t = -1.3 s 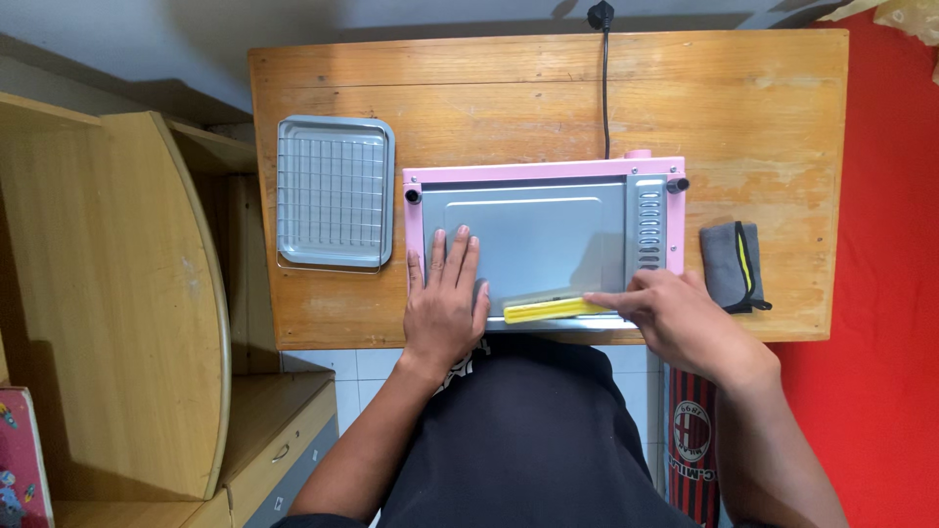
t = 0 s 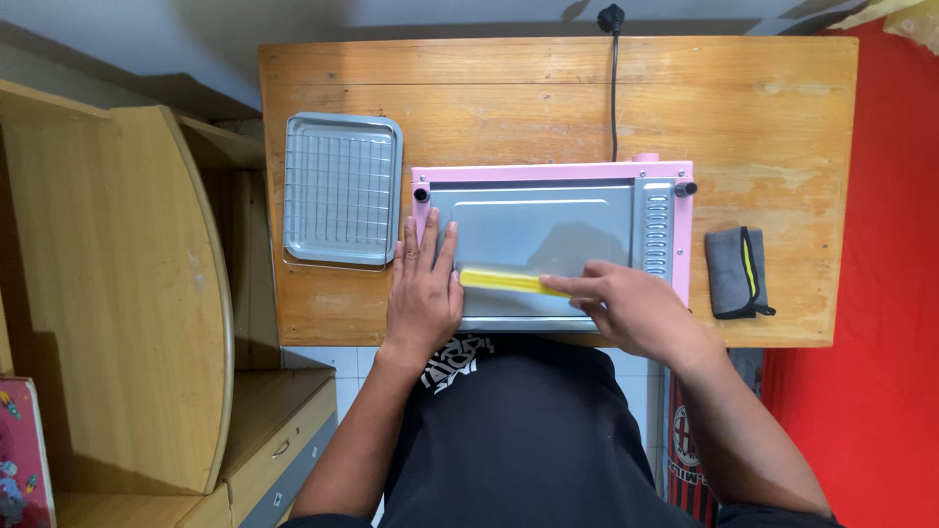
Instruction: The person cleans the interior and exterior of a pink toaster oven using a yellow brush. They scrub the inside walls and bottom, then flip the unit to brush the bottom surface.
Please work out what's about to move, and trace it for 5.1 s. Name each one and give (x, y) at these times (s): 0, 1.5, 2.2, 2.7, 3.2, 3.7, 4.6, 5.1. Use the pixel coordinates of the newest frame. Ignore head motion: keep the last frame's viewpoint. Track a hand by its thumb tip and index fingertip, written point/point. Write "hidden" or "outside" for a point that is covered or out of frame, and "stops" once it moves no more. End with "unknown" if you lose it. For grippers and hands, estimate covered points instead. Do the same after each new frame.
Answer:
yellow cleaning brush: (531, 283) (600, 258) (602, 259) (621, 260) (624, 257) (619, 291) (521, 308) (623, 269)
right hand: (575, 303)/(538, 278) (596, 303)/(613, 269) (596, 308)/(614, 274) (611, 313)/(631, 273) (615, 308)/(634, 267) (621, 349)/(632, 310) (551, 364)/(540, 318) (629, 328)/(637, 287)

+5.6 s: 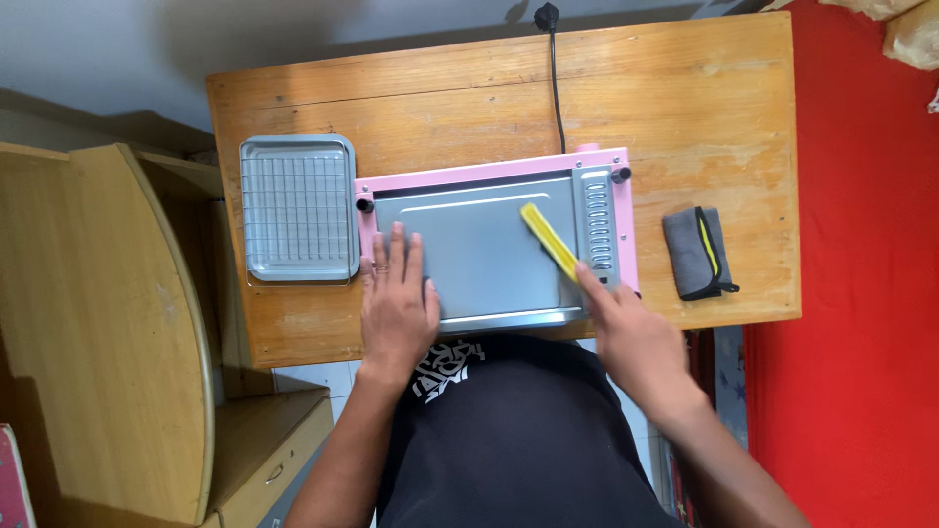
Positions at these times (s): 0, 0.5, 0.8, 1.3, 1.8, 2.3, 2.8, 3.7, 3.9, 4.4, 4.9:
yellow cleaning brush: (562, 257) (585, 285) (629, 254) (636, 248) (643, 267) (635, 255) (635, 259) (622, 283) (623, 232) (619, 231) (621, 247)
left hand: (426, 281)/(411, 234) (513, 299)/(493, 249) (536, 291)/(522, 242) (540, 287)/(527, 235) (541, 289)/(528, 235) (538, 289)/(524, 238) (538, 289)/(524, 235) (534, 292)/(522, 238) stops
right hand: (591, 307)/(579, 262) (641, 314)/(606, 285) (703, 275)/(650, 253) (696, 262)/(660, 247) (703, 280)/(660, 258) (682, 275)/(654, 256) (695, 274)/(653, 256) (672, 290)/(641, 280) (668, 248)/(644, 236) (669, 242)/(635, 223) (669, 262)/(642, 246)

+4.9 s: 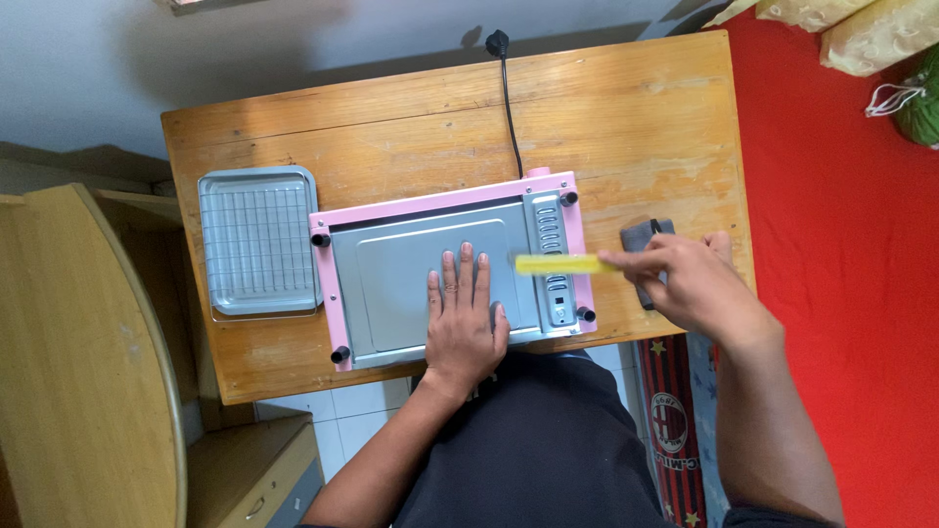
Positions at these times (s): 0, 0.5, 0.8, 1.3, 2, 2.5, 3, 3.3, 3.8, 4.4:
yellow cleaning brush: (584, 264) (594, 266) (594, 224) (579, 246) (561, 251) (561, 222) (556, 226) (569, 244) (569, 262) (569, 232)
right hand: (630, 277)/(604, 261) (646, 274)/(606, 260) (638, 242)/(614, 223) (620, 263)/(597, 250) (600, 261)/(573, 249) (606, 235)/(576, 219) (592, 245)/(566, 228) (612, 258)/(579, 239) (614, 272)/(584, 256) (614, 256)/(590, 236)

